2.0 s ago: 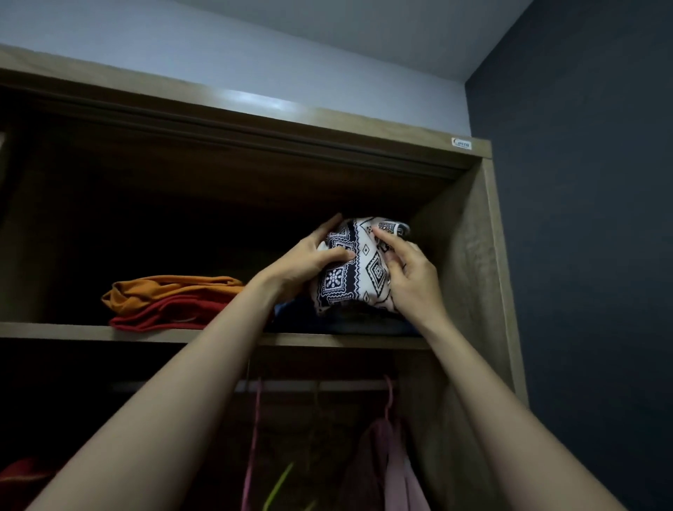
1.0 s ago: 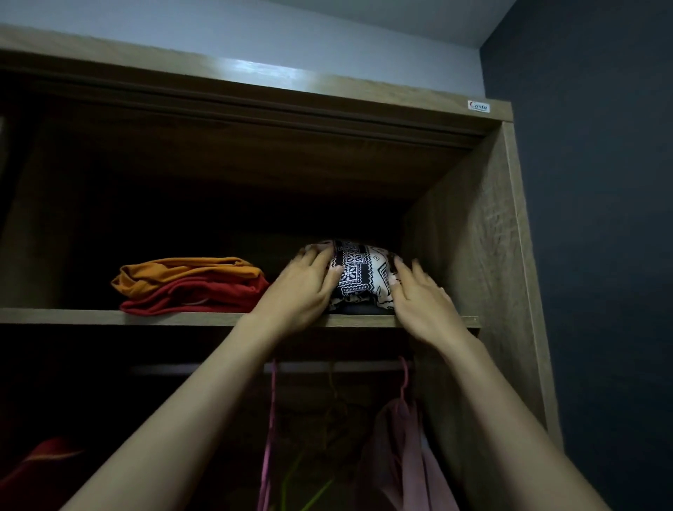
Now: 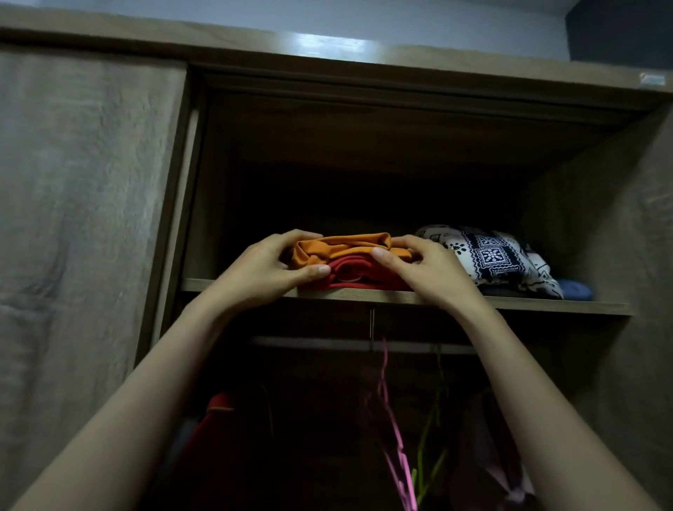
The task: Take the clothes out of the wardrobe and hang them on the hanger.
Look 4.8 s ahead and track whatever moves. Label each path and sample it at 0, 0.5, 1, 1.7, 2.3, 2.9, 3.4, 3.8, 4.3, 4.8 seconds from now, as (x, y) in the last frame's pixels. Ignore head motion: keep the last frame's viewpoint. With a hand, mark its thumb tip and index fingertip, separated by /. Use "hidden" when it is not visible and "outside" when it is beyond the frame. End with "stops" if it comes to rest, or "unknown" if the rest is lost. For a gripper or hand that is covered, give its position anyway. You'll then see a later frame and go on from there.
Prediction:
orange T-shirt: (347, 247) (341, 225) (347, 226) (341, 260) (344, 269) (351, 273) outside outside outside outside
left hand: (330, 268)/(325, 236) (320, 214)/(327, 220) (315, 220)/(328, 215) (316, 260)/(308, 212) (315, 239)/(291, 227) (332, 284)/(313, 217) outside outside outside outside
right hand: (378, 250)/(381, 243) (379, 219)/(375, 220) (391, 226)/(384, 231) (358, 252)/(371, 214) (369, 291)/(379, 233) (387, 288)/(400, 238) outside/(544, 506) outside outside outside

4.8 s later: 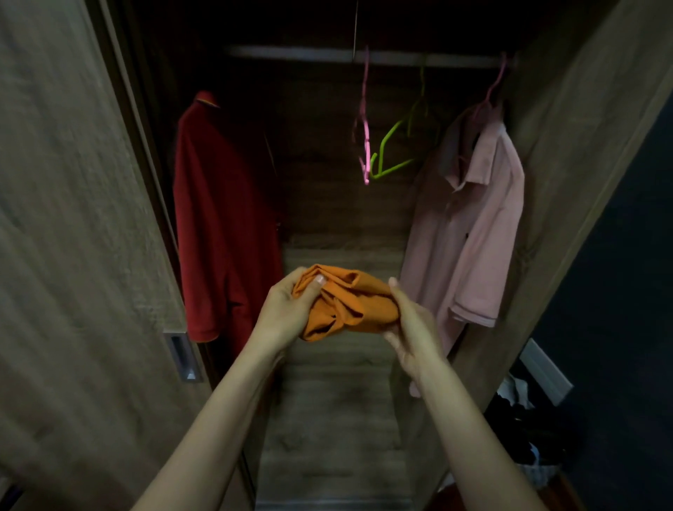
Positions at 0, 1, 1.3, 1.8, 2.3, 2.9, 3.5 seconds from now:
orange T-shirt: (347, 301) (370, 305) (369, 305) (369, 317) (344, 359) (327, 370) (339, 338)
left hand: (323, 277)/(330, 284) (353, 290)/(339, 264) (351, 290)/(344, 276) (323, 253)/(330, 255) (354, 230)/(358, 243) (353, 220)/(357, 232) (326, 230)/(343, 242)
right hand: (389, 282)/(379, 289) (408, 264)/(395, 282) (411, 262)/(396, 274) (417, 267)/(403, 284) (428, 265)/(413, 295) (371, 282)/(364, 290) (387, 258)/(373, 272)

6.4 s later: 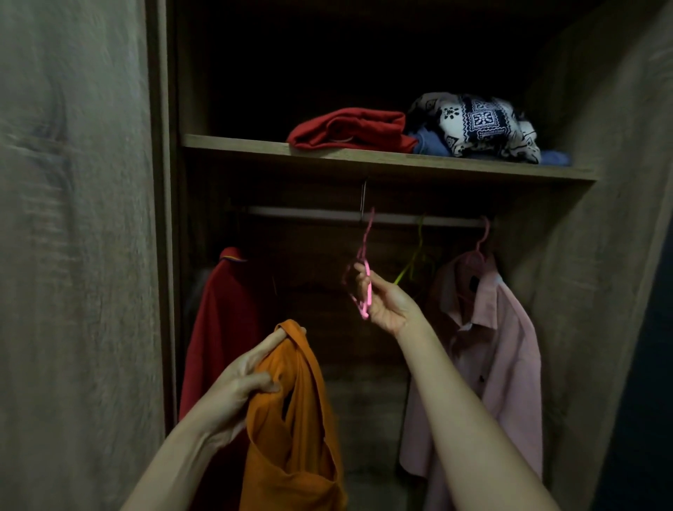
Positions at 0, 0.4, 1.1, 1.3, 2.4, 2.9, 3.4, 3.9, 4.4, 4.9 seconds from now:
orange T-shirt: hidden (281, 436) outside (296, 506) outside outside outside outside outside outside
pink plastic hanger: (363, 276) (363, 271) (420, 427) (432, 451) (417, 438) (400, 395) (392, 361) (391, 372) (362, 381) (375, 365)
right hand: (364, 276)/(353, 268) (377, 270)/(358, 267) (487, 466)/(452, 459) (508, 496)/(473, 494) (474, 472)/(439, 472) (473, 426)/(466, 425) (391, 465)/(374, 436) (405, 461)/(396, 450) (510, 452)/(490, 430) (494, 410)/(500, 371)

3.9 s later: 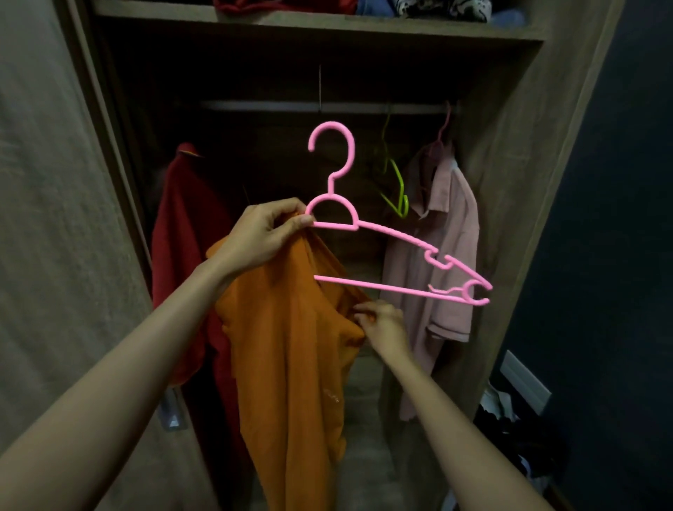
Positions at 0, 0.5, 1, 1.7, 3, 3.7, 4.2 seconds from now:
orange T-shirt: (289, 363) (318, 362) (343, 354) (350, 371) (292, 287) (275, 269) (272, 275)
pink plastic hanger: (333, 237) (318, 255) (325, 237) (361, 244) (296, 179) (275, 135) (271, 142)
left hand: (311, 217)/(312, 224) (296, 245)/(294, 237) (302, 227)/(304, 237) (290, 236)/(294, 237) (135, 178)/(80, 131) (132, 185)/(74, 135) (134, 185)/(78, 137)
right hand: (359, 316)/(353, 310) (440, 300)/(427, 287) (422, 263)/(433, 234) (436, 256)/(427, 275) (316, 216)/(311, 223) (277, 165)/(276, 170) (267, 193)/(277, 179)

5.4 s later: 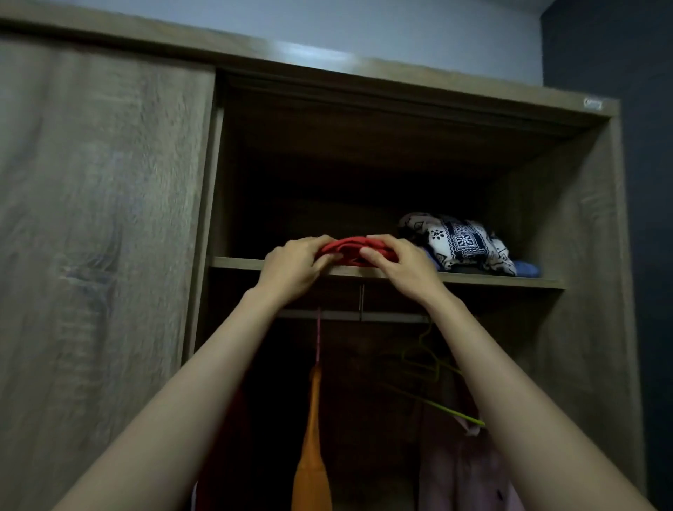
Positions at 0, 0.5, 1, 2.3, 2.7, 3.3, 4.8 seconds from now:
red polo shirt with white trim: (355, 251) (369, 232) (427, 357) outside outside outside outside
left hand: (340, 250)/(339, 239) (337, 203)/(351, 207) (391, 255)/(398, 281) (363, 493)/outside outside outside (391, 491)/(400, 481)
right hand: (364, 248)/(367, 238) (400, 221)/(392, 219) (491, 279)/(471, 281) outside (512, 485)/(492, 497) (480, 510)/outside (507, 493)/outside

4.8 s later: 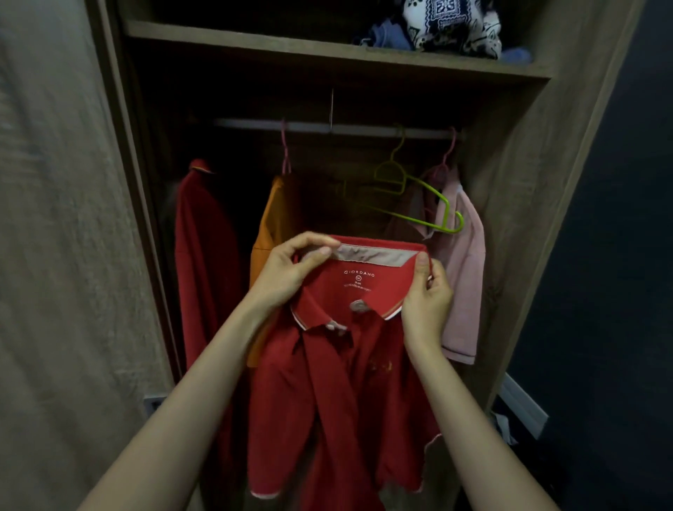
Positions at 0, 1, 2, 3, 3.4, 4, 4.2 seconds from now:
red polo shirt with white trim: (347, 374) (357, 352) (335, 320) (326, 354) (326, 342) (347, 354) (367, 364)
green plastic hanger: (400, 193) (400, 193) (400, 197) (431, 272) (469, 298) (413, 292) (422, 286)
left hand: (330, 252)/(337, 244) (314, 277)/(334, 232) (315, 257)/(326, 217) (317, 269)/(331, 244) (319, 255)/(331, 237) (357, 258)/(391, 232) (372, 274)/(412, 244)
right hand: (425, 253)/(409, 270) (441, 244)/(419, 263) (407, 193)/(399, 196) (479, 289)/(452, 287) (531, 329)/(496, 326) (458, 308)/(432, 307) (469, 307)/(440, 305)

